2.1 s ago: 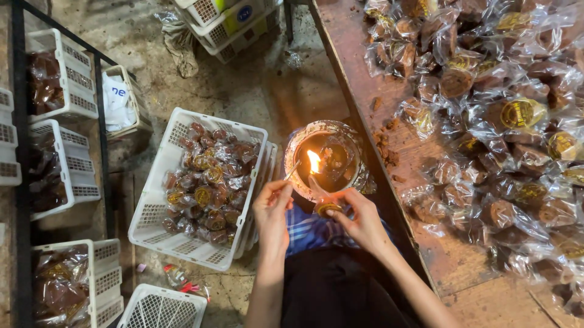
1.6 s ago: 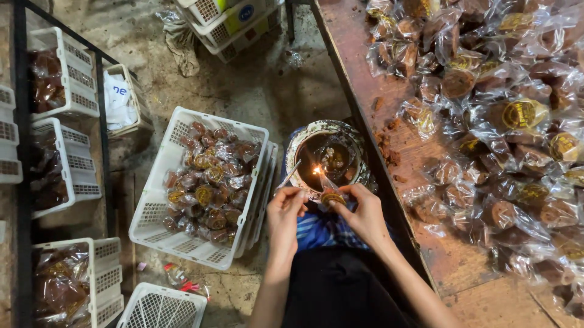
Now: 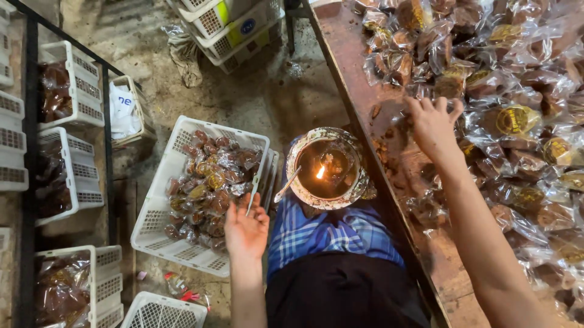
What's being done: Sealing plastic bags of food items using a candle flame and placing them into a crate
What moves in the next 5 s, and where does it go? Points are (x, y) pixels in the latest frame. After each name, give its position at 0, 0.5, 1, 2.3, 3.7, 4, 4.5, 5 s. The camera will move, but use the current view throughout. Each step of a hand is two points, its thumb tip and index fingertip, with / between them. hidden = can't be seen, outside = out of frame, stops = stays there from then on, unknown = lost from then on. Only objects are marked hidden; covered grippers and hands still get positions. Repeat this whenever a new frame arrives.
bagged brown cake with yellow label: (423, 117) (368, 170) (334, 203) (338, 208) (330, 226) (249, 201) hidden hidden
bagged brown cake with yellow label: (446, 179) (446, 179) (446, 179) (446, 179) (446, 179) (446, 179) (422, 173) (340, 200)
left hand: (230, 201)/(247, 196) (318, 198)/(316, 180) (341, 221)/(336, 197) (283, 191)/(289, 195) (328, 217)/(330, 206) (240, 195)/(245, 191) (256, 204)/(256, 196) (347, 216)/(338, 192)
right hand: (413, 117)/(407, 101) (374, 166)/(387, 160) (333, 211)/(339, 189) (332, 217)/(337, 205) (333, 227)/(326, 226) (396, 182)/(393, 175) (431, 181)/(434, 178) (381, 184)/(373, 185)

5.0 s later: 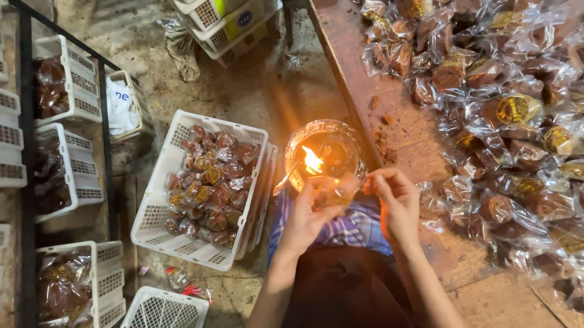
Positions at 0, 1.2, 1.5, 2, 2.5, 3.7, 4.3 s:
bagged brown cake with yellow label: (336, 192) (333, 215) (328, 211) (326, 213) (337, 195) (323, 221) (229, 196)
left hand: (343, 208)/(334, 184) (333, 200)/(330, 199) (319, 190)/(320, 193) (311, 186)/(309, 193) (295, 185)/(295, 183) (318, 200)/(311, 197) (224, 206)/(226, 206)
right hand: (378, 176)/(370, 176) (330, 199)/(339, 206) (320, 219)/(340, 180) (320, 219)/(322, 204) (331, 201)/(340, 189) (329, 232)/(326, 230) (387, 167)/(394, 155)

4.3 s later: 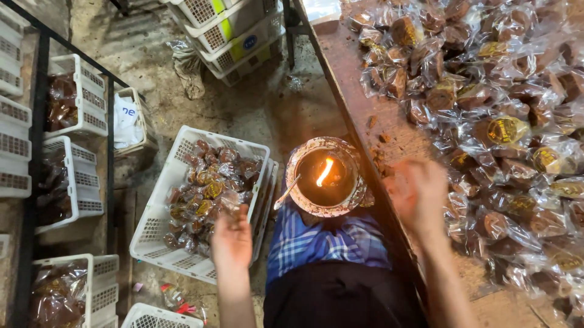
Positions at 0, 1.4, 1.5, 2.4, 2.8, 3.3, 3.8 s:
bagged brown cake with yellow label: (503, 130) (357, 206) (342, 212) (321, 226) (329, 220) (341, 208) (338, 222)
left hand: (226, 216)/(228, 216) (345, 213)/(334, 187) (342, 207)/(338, 197) (308, 199)/(315, 206) (296, 196)/(295, 197) (297, 198)/(296, 197) (333, 216)/(324, 215)
right hand: (385, 178)/(392, 167) (360, 208)/(361, 183) (346, 209)/(346, 197) (317, 237)/(312, 212) (323, 231)/(329, 218) (336, 219)/(342, 203) (332, 230)/(336, 224)

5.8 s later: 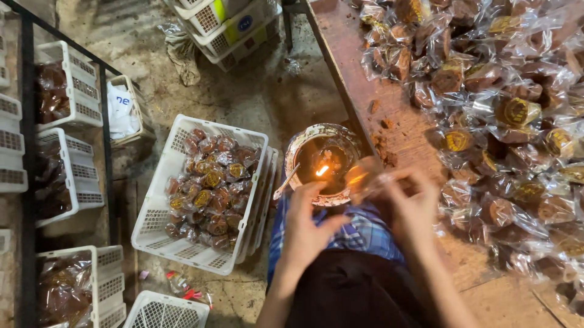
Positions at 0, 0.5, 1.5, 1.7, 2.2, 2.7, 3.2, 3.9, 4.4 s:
bagged brown cake with yellow label: (362, 178) (326, 196) (323, 209) (336, 203) (334, 204) (330, 213) (325, 223) hidden hidden
bagged brown cake with yellow label: (457, 139) (457, 139) (457, 139) (457, 139) (457, 139) (457, 139) (457, 139) (457, 141) (339, 212)
left hand: (351, 220)/(326, 180) (341, 209)/(335, 193) (305, 191)/(304, 194) (286, 186)/(284, 184) (305, 196)/(299, 184) (331, 210)/(316, 211) (325, 214)/(327, 204) (247, 202)/(254, 195) (353, 229)/(347, 207)
right hand: (376, 173)/(381, 175) (339, 199)/(339, 193) (322, 222)/(326, 210) (332, 213)/(339, 202) (331, 212)/(337, 203) (333, 218)/(331, 221) (335, 225)/(330, 223) (480, 138)/(487, 140) (352, 201)/(363, 185)

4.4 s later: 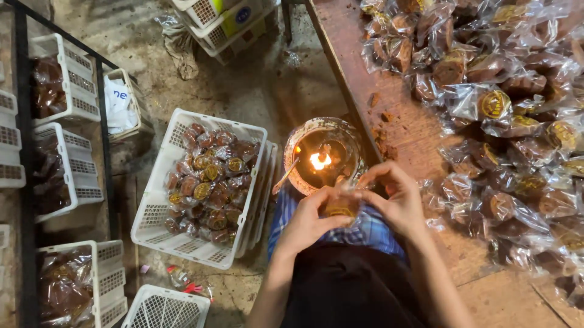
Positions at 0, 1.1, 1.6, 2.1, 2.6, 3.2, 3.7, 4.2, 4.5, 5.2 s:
bagged brown cake with yellow label: (340, 207) (326, 214) (332, 206) (339, 191) (330, 213) (285, 203) hidden hidden hidden hidden
bagged brown cake with yellow label: (494, 104) (494, 104) (494, 104) (494, 104) (494, 104) (494, 104) (487, 106) (376, 158) (333, 190) (334, 207)
left hand: (353, 225)/(347, 203) (314, 186)/(315, 188) (303, 182)/(303, 187) (305, 189)/(306, 190) (323, 193)/(323, 195) (275, 184)/(280, 185) (228, 204)/(245, 198) (351, 213)/(324, 172) (343, 203)/(329, 186) (321, 189)/(323, 185)
right hand: (353, 197)/(363, 181) (326, 225)/(339, 183) (323, 215)/(331, 201) (330, 200)/(340, 188) (321, 222)/(329, 205) (371, 180)/(369, 168) (463, 120)/(475, 114) (383, 165)/(384, 170) (351, 188)/(358, 169) (323, 218)/(345, 168)

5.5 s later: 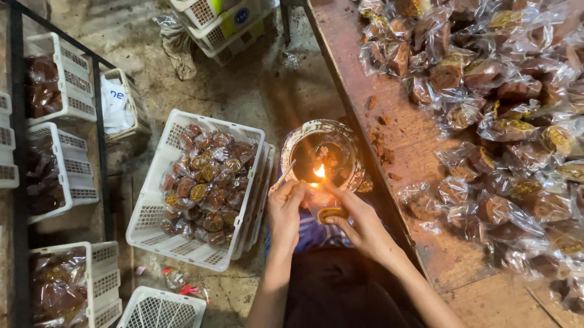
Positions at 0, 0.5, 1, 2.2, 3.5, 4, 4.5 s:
bagged brown cake with yellow label: (331, 213) (340, 200) (343, 197) (333, 218) hidden hidden hidden
bagged brown cake with yellow label: (459, 165) (459, 165) (459, 165) (459, 165) (354, 198) (349, 203) (347, 202)
left hand: (304, 183)/(312, 196) (298, 186)/(299, 189) (303, 188)/(304, 190) (329, 201)/(334, 196) (367, 229)/(354, 183) (333, 201)/(343, 175) (347, 205)/(343, 199)
right hand: (322, 222)/(322, 189) (330, 211)/(335, 200) (334, 204)/(340, 195) (331, 218)/(337, 206) (357, 194)/(365, 188) (367, 186)/(363, 159) (361, 187)/(354, 199)

